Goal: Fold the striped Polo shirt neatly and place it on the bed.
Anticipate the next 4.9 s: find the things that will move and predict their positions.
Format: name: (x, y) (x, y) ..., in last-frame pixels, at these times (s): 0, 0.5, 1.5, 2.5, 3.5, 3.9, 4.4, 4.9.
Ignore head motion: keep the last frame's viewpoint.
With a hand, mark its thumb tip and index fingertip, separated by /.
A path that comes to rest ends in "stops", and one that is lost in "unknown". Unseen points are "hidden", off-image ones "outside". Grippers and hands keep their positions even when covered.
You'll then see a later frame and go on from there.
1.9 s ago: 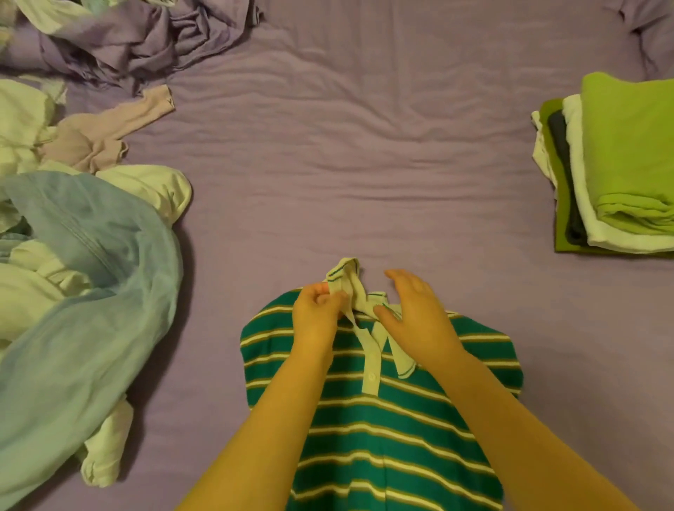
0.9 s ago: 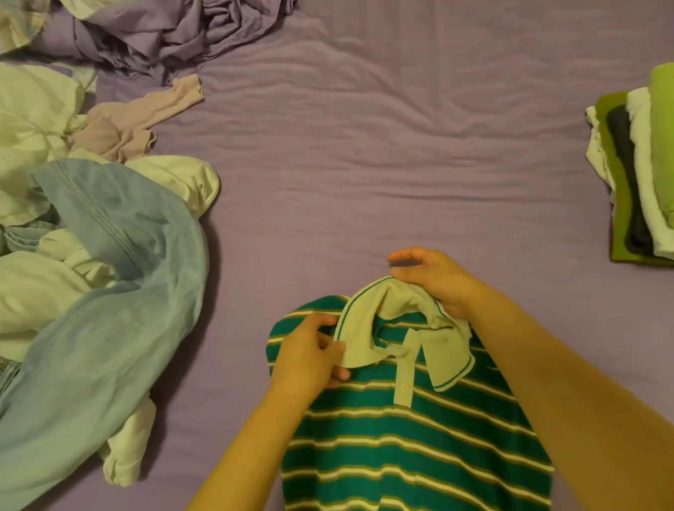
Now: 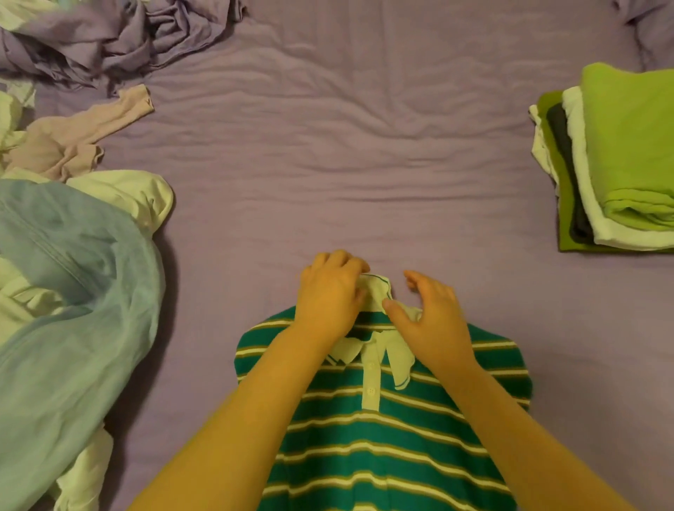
left hand: (358, 280)/(365, 262) (367, 284)/(366, 276) (411, 303)/(398, 296) (409, 292)/(423, 259) (367, 304)/(367, 300) (393, 291)/(391, 277) (424, 280)/(430, 276) (383, 292)/(376, 259)
right hand: (386, 296)/(402, 270) (441, 293)/(436, 289) (429, 347)/(434, 301) (405, 333)/(397, 324) (394, 319)/(389, 304) (431, 385)/(420, 351) (491, 344)/(495, 317) (436, 326)/(434, 296)

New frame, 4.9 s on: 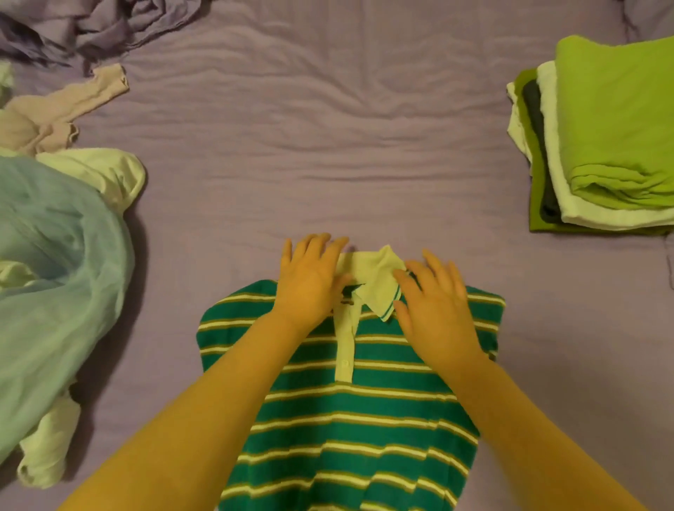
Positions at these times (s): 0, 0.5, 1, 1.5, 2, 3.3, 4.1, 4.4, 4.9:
green striped polo shirt: (348, 395) (347, 401) (339, 399) (341, 411) (341, 423) (332, 376) (338, 372) (346, 372) (350, 373)
left hand: (348, 269)/(343, 236) (252, 324)/(248, 306) (228, 290)/(223, 260) (311, 464)/(317, 419) outside (237, 383)/(234, 390) (246, 403)/(244, 396) (243, 406)/(235, 394) (268, 349)/(260, 355)
right hand: (400, 303)/(399, 274) (275, 334)/(280, 295) (287, 339)/(287, 297) (339, 479)/(352, 427) outside (423, 396)/(422, 385) (445, 428)/(452, 438) (463, 438)/(464, 440) (424, 369)/(430, 360)

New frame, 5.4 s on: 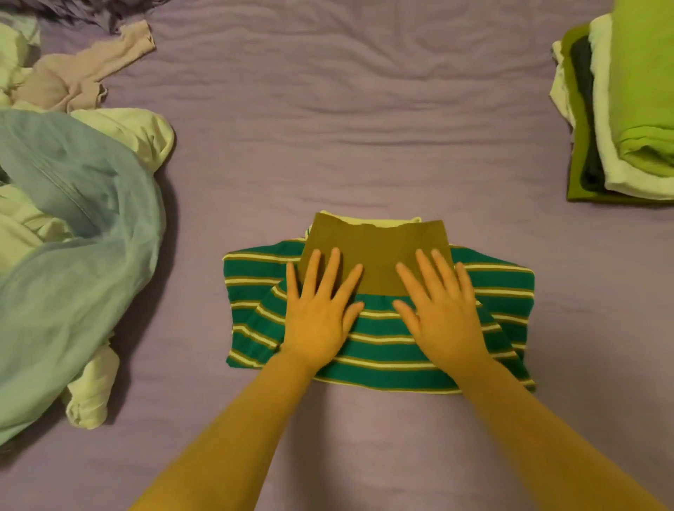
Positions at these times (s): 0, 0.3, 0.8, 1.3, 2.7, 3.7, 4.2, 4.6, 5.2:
green striped polo shirt: (379, 311) (377, 310) (377, 311) (371, 310) (285, 307) (381, 246) outside outside outside
left hand: (360, 302)/(353, 267) (358, 307)/(342, 271) (532, 414)/(518, 382) (494, 359)/(489, 342) (233, 289)/(225, 306) (309, 188)/(330, 199) (588, 56)/(569, 70) (673, 14)/(653, 19) (599, 117)/(583, 121)
right hand: (398, 298)/(407, 267) (400, 310)/(406, 274) (487, 288)/(491, 250) (487, 267)/(488, 248) (315, 304)/(321, 273) (460, 203)/(450, 206) outside outside outside

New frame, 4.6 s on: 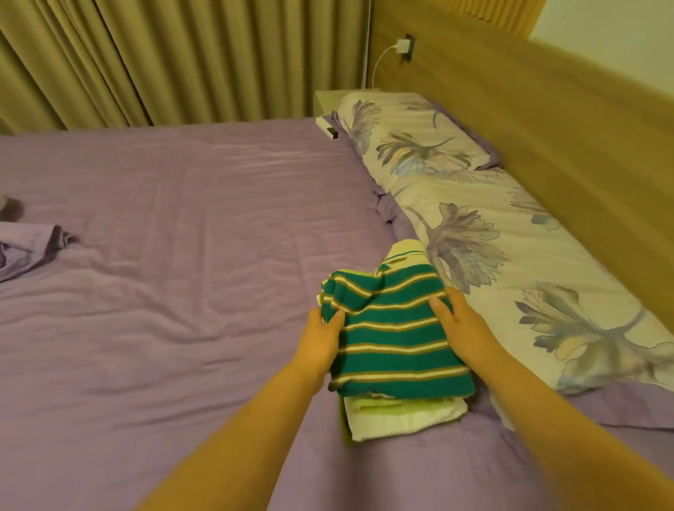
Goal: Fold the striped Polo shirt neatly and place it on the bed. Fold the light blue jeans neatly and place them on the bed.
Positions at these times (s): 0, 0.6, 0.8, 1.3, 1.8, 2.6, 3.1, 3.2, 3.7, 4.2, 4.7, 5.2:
green striped polo shirt: (395, 328) (393, 346) stops
left hand: (339, 311)/(336, 308) (293, 412)/(290, 410) outside/(240, 503) unknown
right hand: (431, 297)/(428, 289) (381, 397)/(383, 372) (295, 499)/(295, 459) outside unknown

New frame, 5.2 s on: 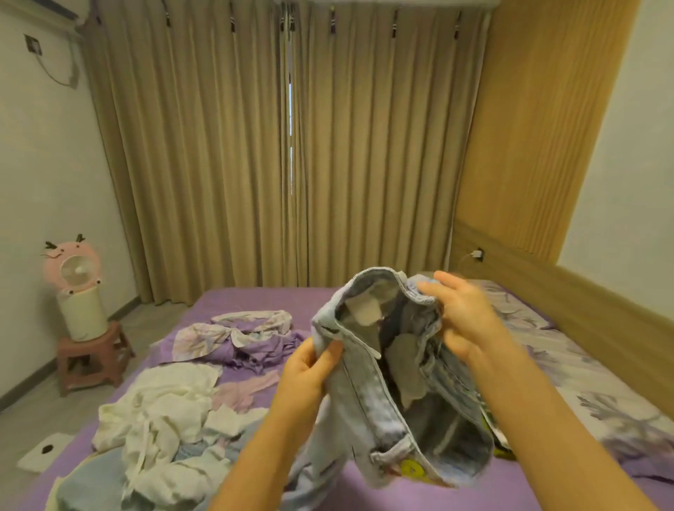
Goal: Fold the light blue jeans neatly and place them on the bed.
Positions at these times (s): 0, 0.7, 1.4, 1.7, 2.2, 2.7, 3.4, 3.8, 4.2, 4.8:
light blue ripped jeans: (390, 395) (314, 422) (333, 431) (378, 438) (454, 427) (452, 444) (429, 409) (430, 402) (497, 346) (504, 343)
left hand: (342, 343)/(354, 339) (308, 308)/(315, 313) (264, 400)/(253, 416) (300, 386)/(299, 378) (399, 314)/(398, 326) (492, 331)/(447, 292) (384, 314)/(370, 316) (388, 323)/(394, 315) (446, 189)/(443, 199) (445, 162)/(444, 196)
right hand: (414, 288)/(421, 275) (300, 324)/(300, 306) (349, 274)/(348, 273) (453, 295)/(453, 299) (558, 306)/(559, 310) (492, 340)/(494, 328) (543, 328)/(540, 323) (540, 296)/(539, 296) outside outside

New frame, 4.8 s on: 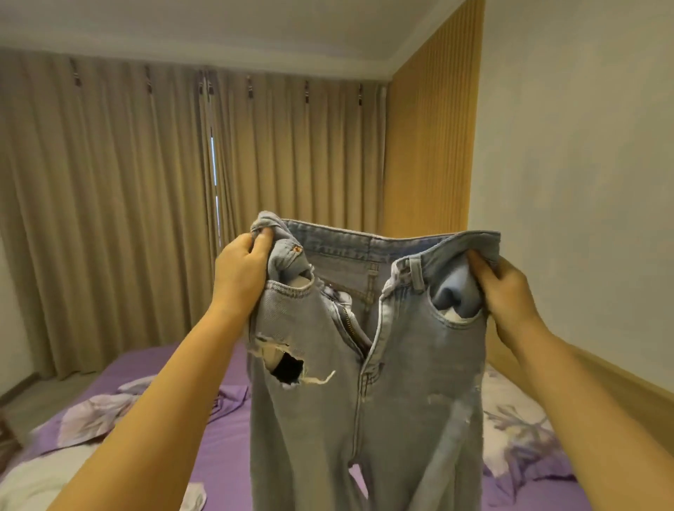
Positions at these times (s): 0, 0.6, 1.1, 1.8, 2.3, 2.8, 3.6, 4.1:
light blue ripped jeans: (366, 374) outside outside outside outside (334, 506) outside outside
left hand: (266, 224)/(274, 251) outside outside outside (302, 480)/(299, 483) (313, 434)/(306, 436) outside outside/(223, 504)
right hand: (469, 249)/(459, 257) (405, 500)/(407, 509) outside outside (297, 491)/(294, 466) (325, 450)/(324, 455) outside outside

